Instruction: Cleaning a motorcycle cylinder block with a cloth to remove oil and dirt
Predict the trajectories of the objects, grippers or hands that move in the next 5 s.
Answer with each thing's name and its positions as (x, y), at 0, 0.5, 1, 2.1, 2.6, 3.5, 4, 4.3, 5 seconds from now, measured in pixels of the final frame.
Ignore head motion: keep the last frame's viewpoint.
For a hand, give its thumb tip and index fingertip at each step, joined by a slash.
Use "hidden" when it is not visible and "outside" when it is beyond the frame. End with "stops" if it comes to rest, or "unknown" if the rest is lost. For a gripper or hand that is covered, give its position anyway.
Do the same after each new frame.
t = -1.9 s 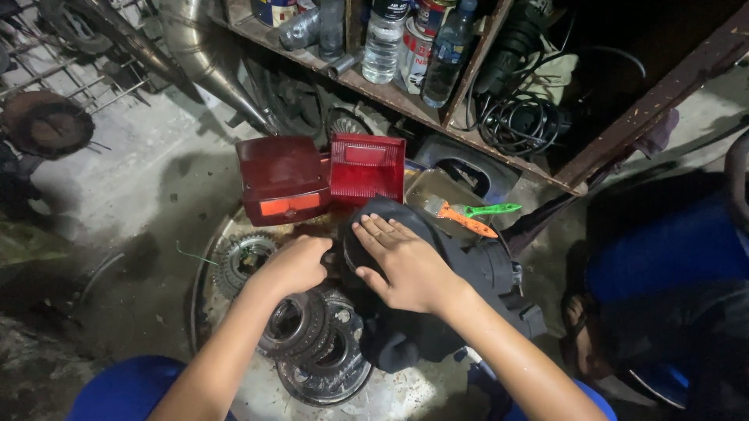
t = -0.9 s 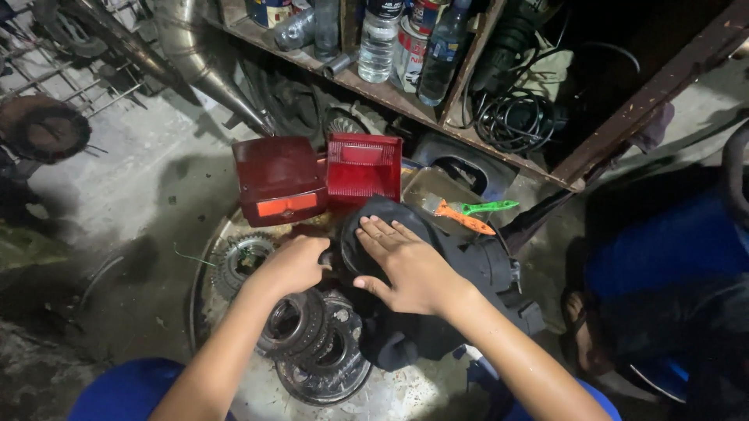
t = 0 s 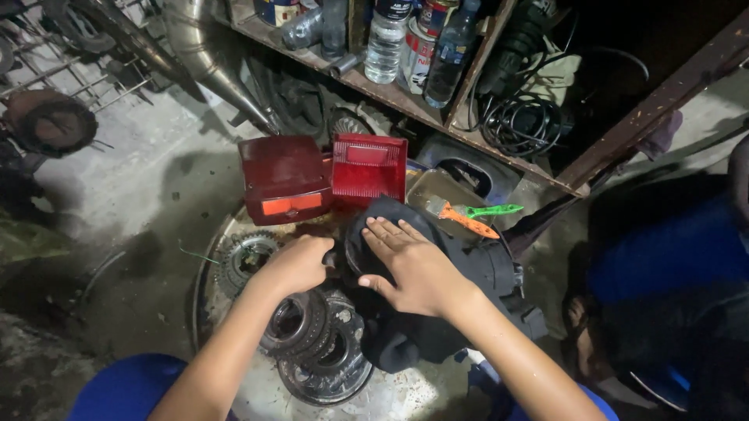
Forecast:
left hand: (320, 263)/(336, 252) (328, 272)/(337, 246) (336, 268)/(334, 248) (333, 268)/(332, 250) (330, 270)/(331, 254) (329, 271)/(326, 262) (317, 267)/(325, 269) (316, 266)/(320, 273) (313, 263)/(330, 264)
right hand: (358, 279)/(366, 233) (361, 270)/(363, 228) (376, 260)/(380, 221) (379, 282)/(359, 254) (362, 280)/(354, 252) (361, 279)/(349, 245) (352, 273)/(344, 244) (353, 274)/(344, 245) (369, 282)/(354, 254)

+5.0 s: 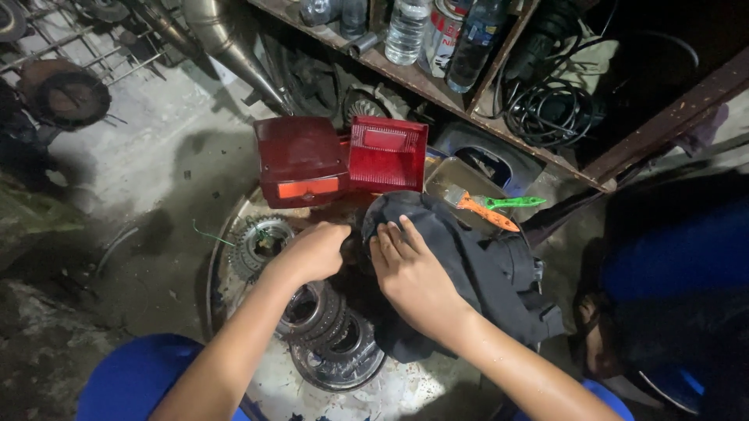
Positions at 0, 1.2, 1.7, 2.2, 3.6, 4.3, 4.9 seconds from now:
left hand: (329, 249)/(346, 250) (337, 252)/(338, 252) (353, 257)/(349, 236) (352, 259)/(348, 237) (334, 252)/(327, 265) (334, 253)/(343, 248) (334, 251)/(327, 266)
right hand: (386, 270)/(372, 241) (368, 258)/(367, 235) (395, 276)/(393, 243) (406, 278)/(397, 250) (370, 267)/(381, 253) (389, 267)/(384, 258) (383, 257)/(371, 247)

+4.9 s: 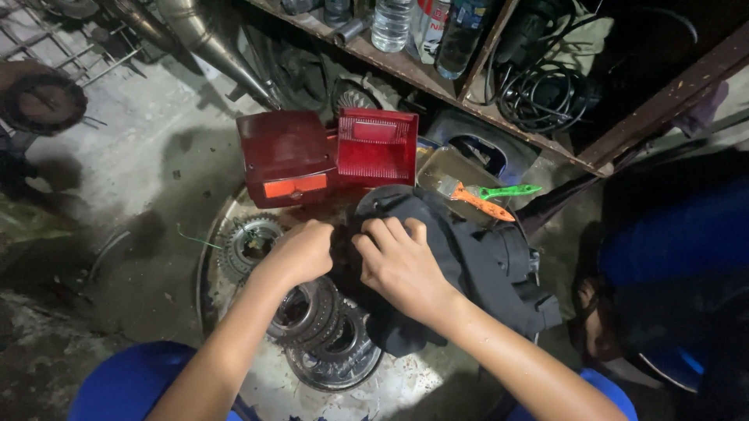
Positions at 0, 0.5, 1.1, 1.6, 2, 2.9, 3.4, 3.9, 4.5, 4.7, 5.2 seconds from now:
dark grey cloth: (438, 274) (441, 273) (445, 278) (443, 276) (444, 278) (456, 277) (454, 279) (454, 280) (450, 277) stops
left hand: (325, 250)/(319, 265) (324, 254)/(321, 260) (333, 254)/(335, 242) (327, 251)/(321, 257) (323, 250)/(323, 256) (316, 248)/(324, 252) (315, 252)/(324, 258) (318, 252)/(324, 257) (314, 248)/(320, 253) stops
right hand: (374, 255)/(361, 245) (367, 259)/(368, 249) (385, 268)/(387, 259) (372, 264)/(379, 259) (378, 265)/(380, 260) (378, 266)/(374, 246) (371, 260)/(365, 237) (387, 276)/(373, 251) (368, 259)/(370, 254) (370, 263)/(369, 257) (374, 264)/(366, 249)

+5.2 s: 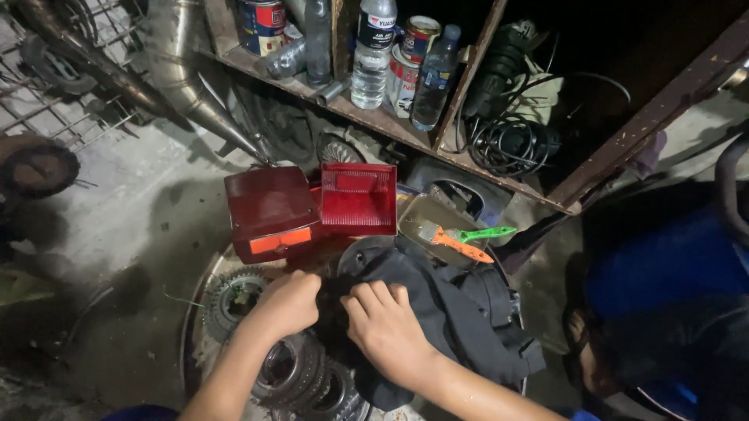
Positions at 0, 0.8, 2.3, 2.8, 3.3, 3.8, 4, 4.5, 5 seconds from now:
left hand: (299, 300)/(303, 309) (324, 310)/(310, 309) (319, 309)/(309, 308) (300, 304)/(311, 309) (302, 300)/(320, 301) (324, 310)/(314, 306) (323, 310)/(312, 308) (302, 301)/(315, 304) (312, 304)/(310, 305)
right hand: (357, 315)/(348, 301) (377, 322)/(367, 307) (373, 320)/(368, 310) (360, 317)/(357, 302) (359, 317)/(358, 295) (377, 328)/(382, 292) (375, 326)/(383, 293) (355, 324)/(381, 304) (358, 326)/(380, 300)

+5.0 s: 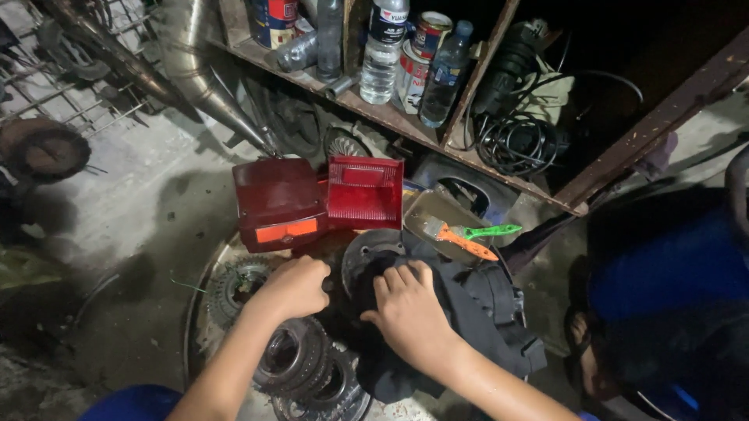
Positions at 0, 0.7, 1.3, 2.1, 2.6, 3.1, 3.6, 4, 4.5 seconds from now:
left hand: (316, 295)/(315, 296) (315, 305)/(309, 306) (333, 309)/(326, 300) (330, 298)/(322, 292) (326, 296)/(322, 298) (338, 296)/(331, 279) (333, 294)/(330, 285) (331, 295)/(328, 285) (333, 296)/(328, 279)
right hand: (362, 319)/(384, 294) (360, 312)/(382, 293) (364, 312)/(383, 288) (366, 311)/(391, 294) (359, 308)/(387, 292) (386, 313)/(388, 284) (363, 307)/(386, 284) (378, 311)/(390, 285) (374, 312)/(388, 285)

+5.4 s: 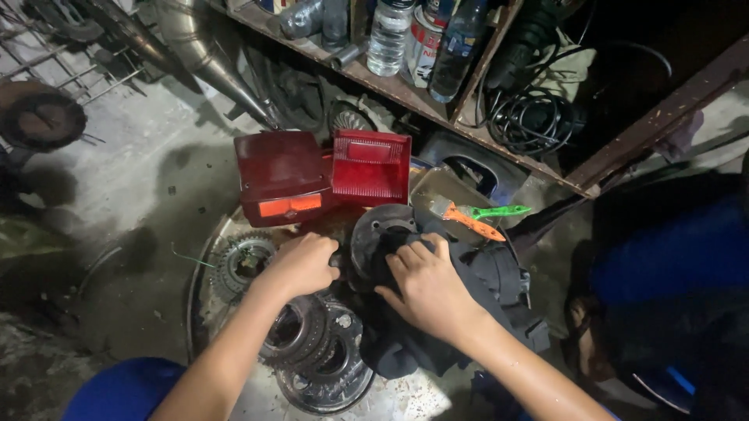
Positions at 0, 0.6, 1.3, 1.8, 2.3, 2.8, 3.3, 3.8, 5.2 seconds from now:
right hand: (383, 289)/(393, 262) (369, 281)/(391, 258) (375, 287)/(392, 264) (365, 282)/(387, 261) (378, 286)/(390, 263) (363, 278)/(390, 262) (373, 287)/(389, 265) (361, 281)/(388, 263) (355, 286)/(391, 268)

